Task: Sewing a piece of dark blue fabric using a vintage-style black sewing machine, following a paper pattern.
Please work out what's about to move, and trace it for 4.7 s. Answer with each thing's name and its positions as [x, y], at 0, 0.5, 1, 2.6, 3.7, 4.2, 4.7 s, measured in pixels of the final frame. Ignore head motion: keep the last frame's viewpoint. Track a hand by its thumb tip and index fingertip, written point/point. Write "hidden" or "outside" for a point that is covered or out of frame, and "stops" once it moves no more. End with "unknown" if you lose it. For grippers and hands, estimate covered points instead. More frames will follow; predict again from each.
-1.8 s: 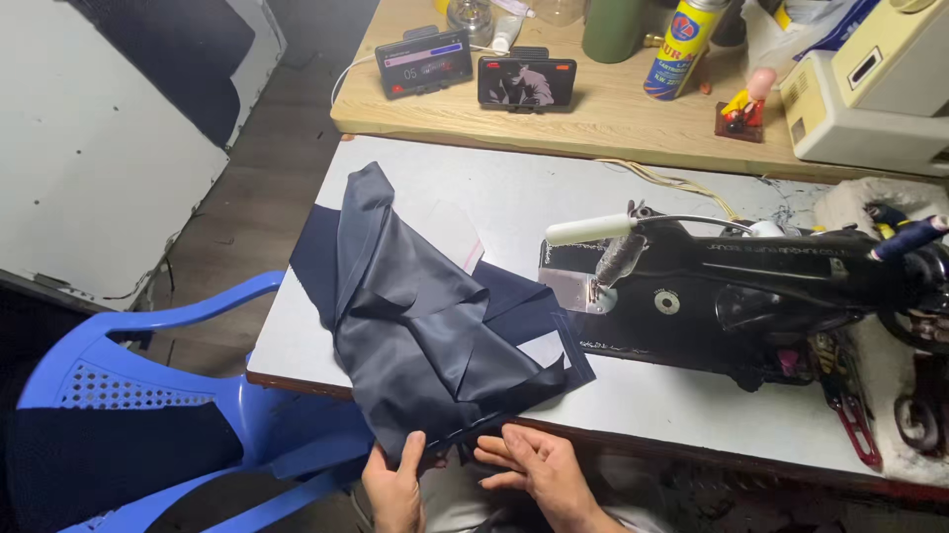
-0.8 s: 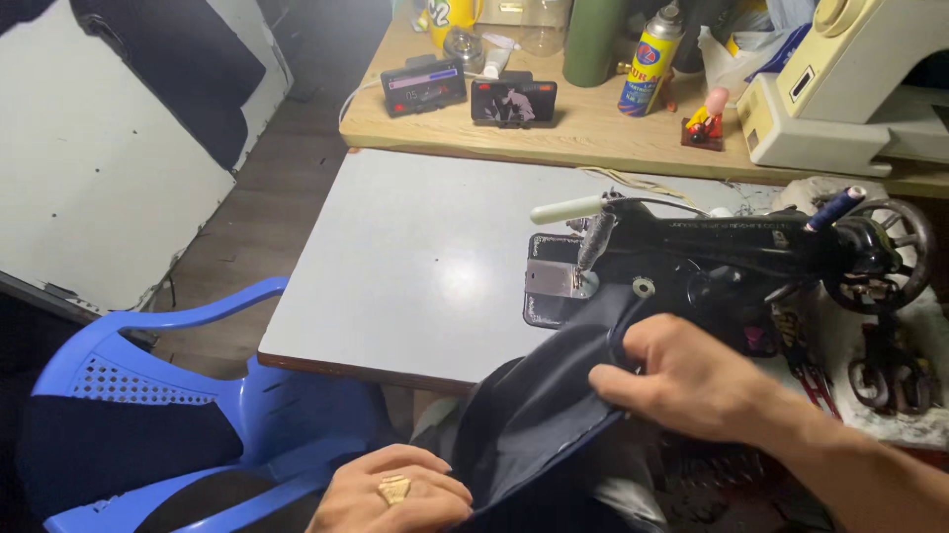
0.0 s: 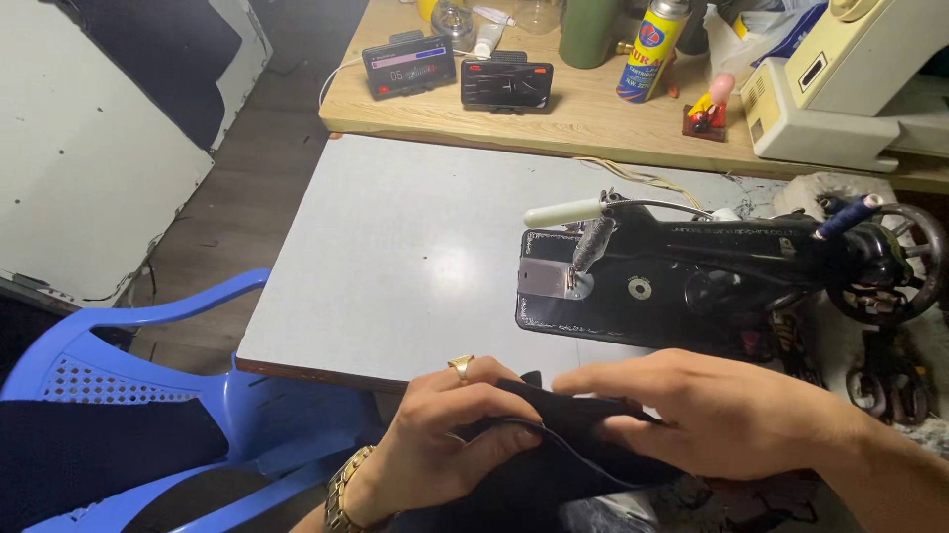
dark blue lined fabric piece with white pattern end: [556, 466] [633, 427] [584, 442] [593, 394] [357, 448] [394, 446] [538, 291]
left hand: [542, 437]/[543, 427] [606, 415]/[595, 400] [577, 456]/[570, 439] [396, 412]/[365, 420] outside/[221, 495] [371, 452]/[327, 395] [280, 242]/[297, 238]
right hand: [609, 435]/[560, 409] [678, 436]/[710, 439] [614, 447]/[611, 431] [804, 331]/[793, 314] [360, 343]/[364, 346] [386, 428]/[389, 414] [806, 352]/[764, 331]

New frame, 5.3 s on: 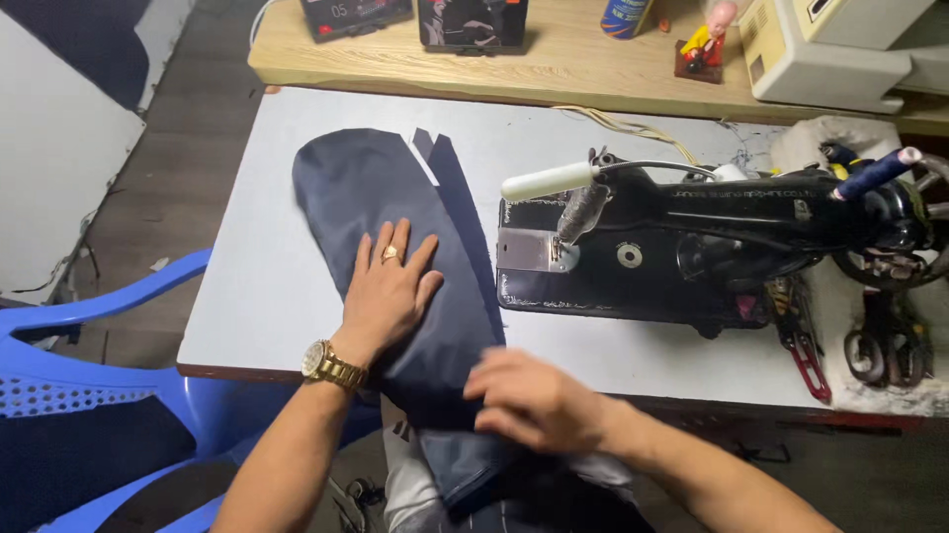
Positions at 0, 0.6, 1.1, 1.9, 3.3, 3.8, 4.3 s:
dark blue lined fabric piece with white pattern end: [415, 303] [423, 307] [427, 324] [427, 311] [458, 412] [510, 395] [518, 372]
left hand: [432, 271]/[430, 238] [421, 246]/[424, 220] [400, 235]/[394, 246] [415, 212]/[416, 206] [452, 278]/[430, 280] [522, 284]/[535, 279] [546, 288]/[547, 277]
right hand: [488, 429]/[481, 408] [511, 286]/[509, 284] [470, 215]/[465, 204] [488, 219]/[481, 203] [512, 501]/[503, 496] [585, 490]/[590, 483] [597, 272]/[588, 254]

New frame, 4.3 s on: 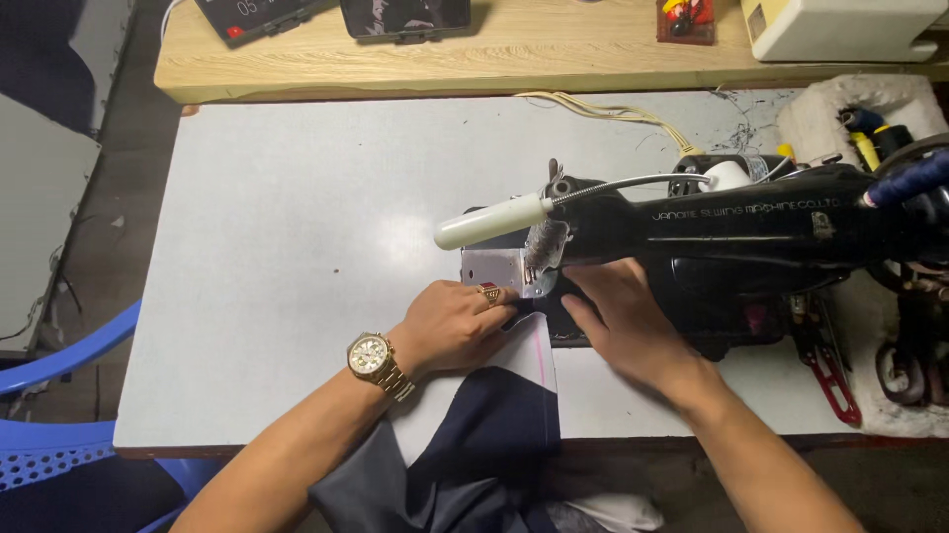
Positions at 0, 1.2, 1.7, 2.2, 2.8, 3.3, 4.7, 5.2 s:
dark blue lined fabric piece with white pattern end: [482, 437] [472, 437] [471, 450] [472, 436] [474, 430] [467, 438] [482, 410] [484, 403]
left hand: [510, 328]/[510, 317] [465, 375]/[482, 336] [467, 379]/[472, 325] [467, 380]/[468, 329] [467, 377]/[466, 322] [465, 378]/[464, 322] [497, 370]/[513, 317] [497, 366]/[507, 323]
right hand: [568, 306]/[558, 282] [539, 313]/[540, 290] [532, 333]/[524, 323] [513, 363]/[523, 320] [548, 318]/[556, 301] [510, 366]/[532, 322] [526, 385]/[520, 369] [526, 379]/[520, 365]

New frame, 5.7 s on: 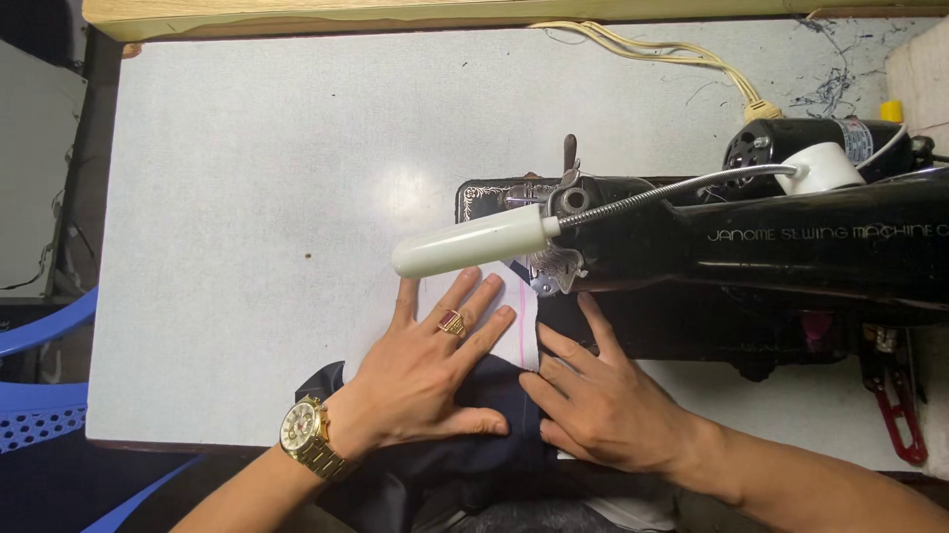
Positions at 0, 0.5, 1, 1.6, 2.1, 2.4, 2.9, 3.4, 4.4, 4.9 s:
left hand: [510, 432]/[513, 311] [498, 378]/[522, 321] [500, 372]/[515, 321] [497, 355]/[519, 309] [500, 377]/[518, 326] [500, 377]/[520, 328] [499, 384]/[496, 349] [500, 395]/[499, 350] [497, 379]/[503, 314] [497, 376]/[503, 313]
right hand: [542, 414]/[532, 382] [537, 410]/[538, 383] [536, 408]/[531, 376] [531, 404]/[518, 376] [531, 396]/[532, 377] [527, 389]/[538, 377] [528, 387]/[545, 382] [518, 427]/[571, 434] [533, 412]/[572, 428] [533, 411]/[569, 427]

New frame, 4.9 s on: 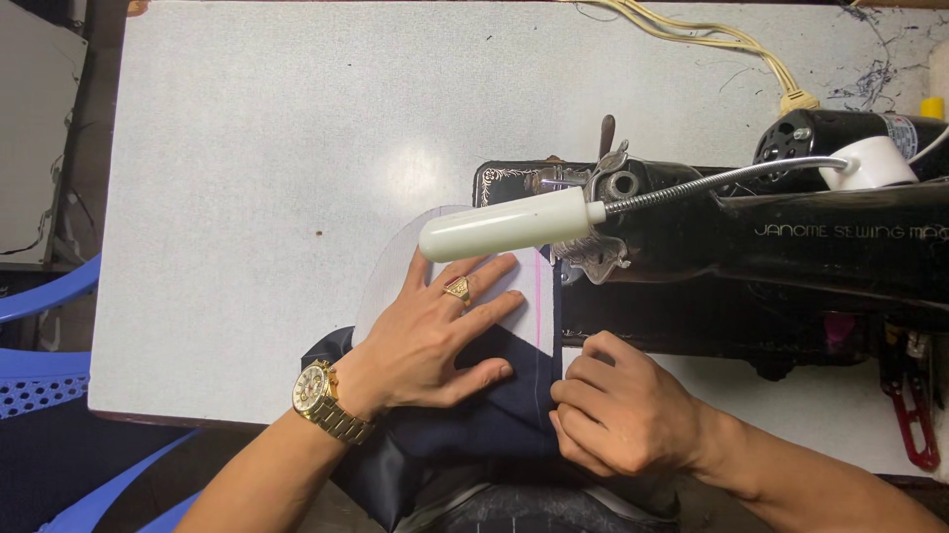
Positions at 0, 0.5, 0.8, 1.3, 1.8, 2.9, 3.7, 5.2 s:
dark blue lined fabric piece with white pattern end: [467, 403] [468, 403] [468, 404] [471, 413] [475, 415] [471, 431] [477, 427] [484, 412]
left hand: [510, 364]/[519, 300] [511, 366]/[520, 302] [511, 365]/[520, 305] [514, 382]/[535, 329] [537, 443]/[540, 332] [532, 393]/[544, 327] [528, 381]/[542, 327] [525, 368]/[542, 319]
right hand: [549, 401]/[585, 419] [555, 407]/[566, 406] [550, 390]/[556, 397] [546, 390]/[555, 395] [554, 395]/[562, 402] [545, 385]/[554, 388] stops

